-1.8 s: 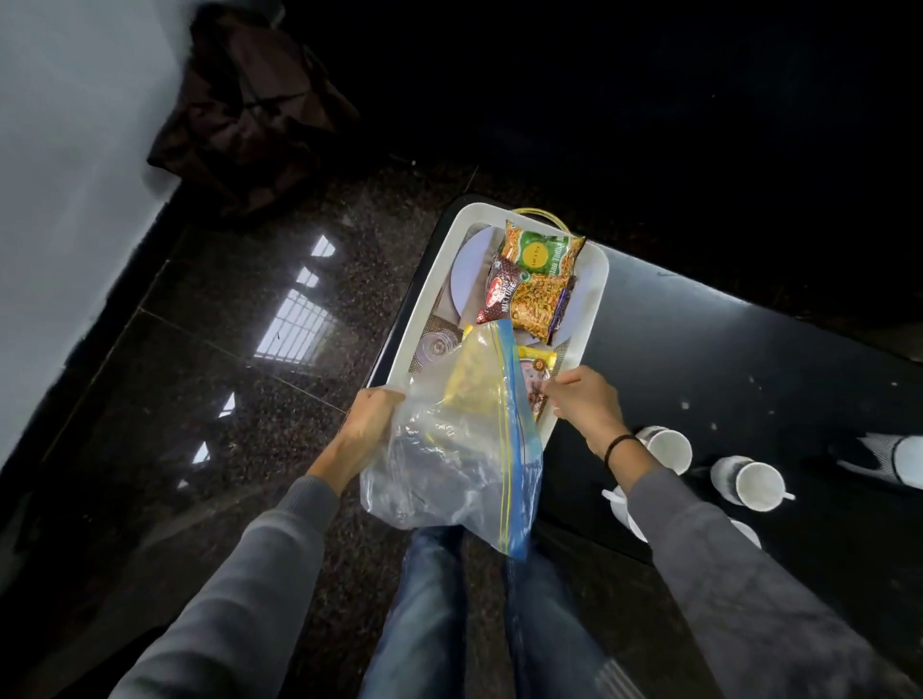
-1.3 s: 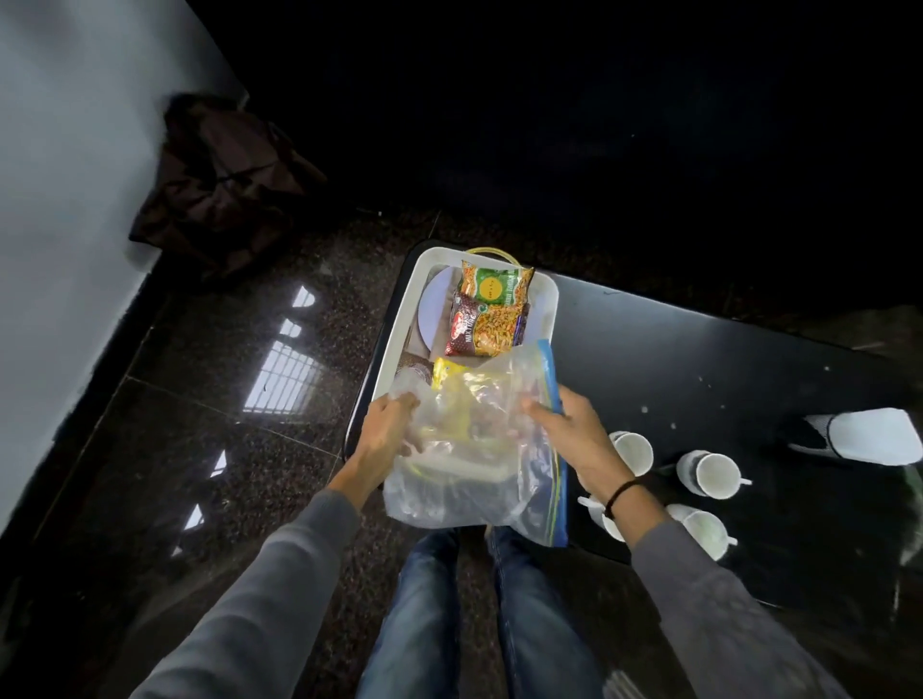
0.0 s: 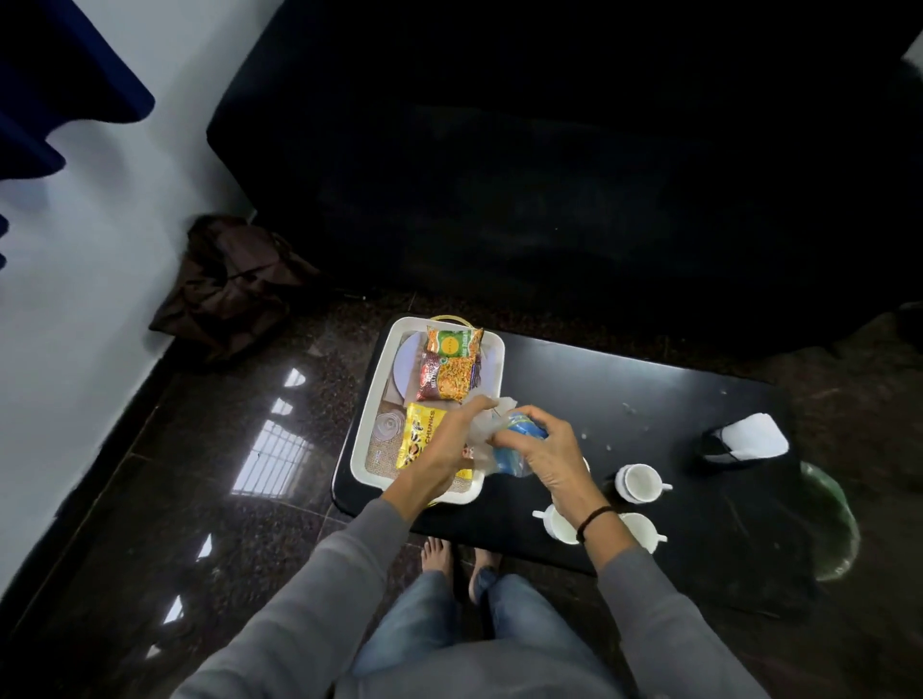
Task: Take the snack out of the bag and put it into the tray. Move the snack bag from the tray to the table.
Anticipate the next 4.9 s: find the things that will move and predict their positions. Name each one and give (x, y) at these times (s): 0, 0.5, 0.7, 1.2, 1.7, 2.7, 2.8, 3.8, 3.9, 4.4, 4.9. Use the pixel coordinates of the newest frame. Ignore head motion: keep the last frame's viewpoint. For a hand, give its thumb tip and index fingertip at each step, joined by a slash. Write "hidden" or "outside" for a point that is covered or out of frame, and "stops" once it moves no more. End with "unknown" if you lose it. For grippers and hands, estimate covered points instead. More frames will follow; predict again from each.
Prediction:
clear zip bag with blue seal: (502, 438) (544, 442) (588, 460) (814, 545) (881, 556) (858, 518) (858, 518) hidden hidden hidden hidden
left hand: (499, 405)/(505, 418) (546, 413)/(548, 422) (599, 427)/(597, 438) (836, 505)/(814, 521) (865, 543)/(856, 546) (837, 525)/(829, 532) (833, 524)/(828, 531) (582, 441)/(589, 447) (541, 434)/(549, 441) (424, 420)/(410, 412) (430, 414)/(425, 417)
right hand: (488, 437)/(499, 423) (527, 445)/(562, 409) (570, 460)/(600, 422) (811, 526)/(811, 514) (878, 548)/(882, 555) (847, 533)/(850, 535) (846, 532)/(849, 534) (590, 441)/(591, 440) (550, 431)/(552, 430) (466, 413)/(473, 408) (461, 420)/(474, 405)

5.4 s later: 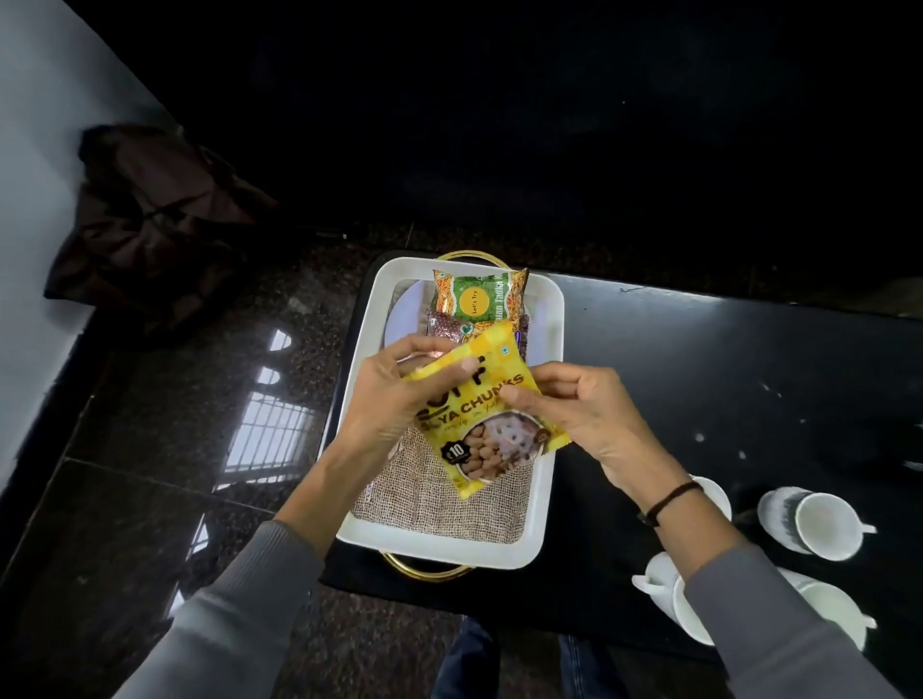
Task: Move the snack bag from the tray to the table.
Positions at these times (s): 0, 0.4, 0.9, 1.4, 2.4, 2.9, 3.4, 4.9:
yellow Zoff soya chunks packet: (483, 411) (540, 385) (634, 382) (630, 347) stops
brown Mixture snack packet: (459, 331) (459, 331) (459, 331) (459, 331) (459, 331) (480, 370) (466, 362) (712, 349)
left hand: (471, 373)/(456, 358) (535, 397)/(513, 349) (630, 363)/(589, 352) (616, 336)/(591, 311) (485, 389)/(473, 357) (434, 383)/(442, 389) (473, 378)/(437, 358) (695, 344)/(674, 321)
right hand: (506, 395)/(507, 384) (566, 397)/(564, 365) (644, 372)/(636, 365) (662, 353)/(680, 340) (528, 358)/(539, 339) (479, 371)/(496, 380) (498, 385)/(497, 353) (734, 346)/(744, 339)

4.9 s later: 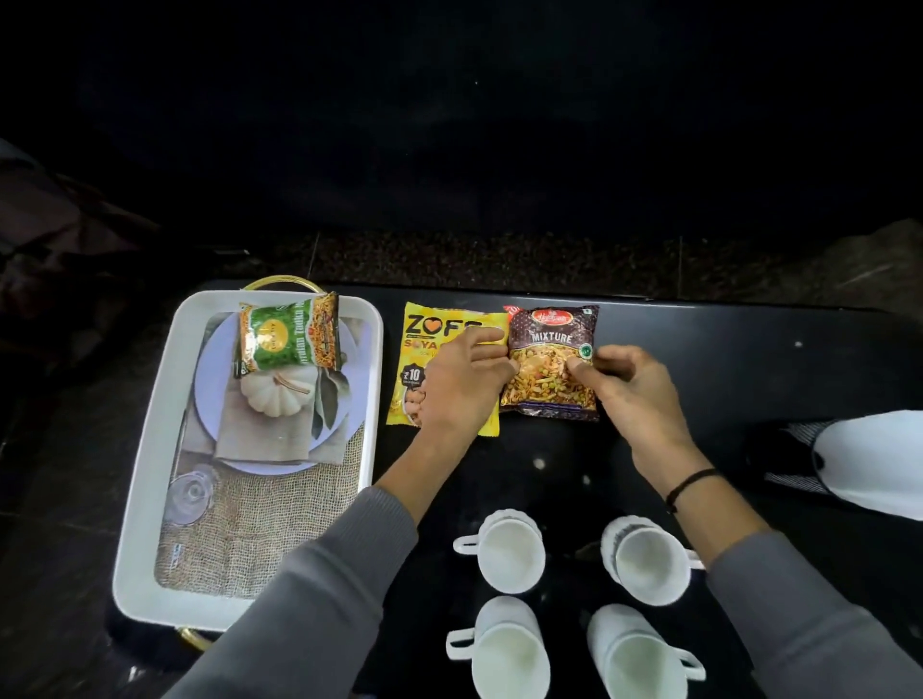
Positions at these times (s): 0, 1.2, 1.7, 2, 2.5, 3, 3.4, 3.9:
green snack packet: (288, 334) (288, 334) (293, 363) (286, 372) (354, 355) (579, 374) (662, 381) (662, 386)
left hand: (516, 362)/(501, 335) (328, 381)/(318, 373) (260, 349)/(249, 359) (250, 352)/(250, 347) (337, 346)/(336, 324) (575, 353)/(568, 364) (663, 379)/(632, 359) (631, 391)/(625, 376)
right hand: (566, 358)/(588, 347) (335, 358)/(354, 336) (278, 374)/(305, 324) (255, 396)/(289, 360) (321, 392)/(360, 337) (578, 353)/(566, 366) (665, 360)/(663, 362) (661, 382)/(701, 356)

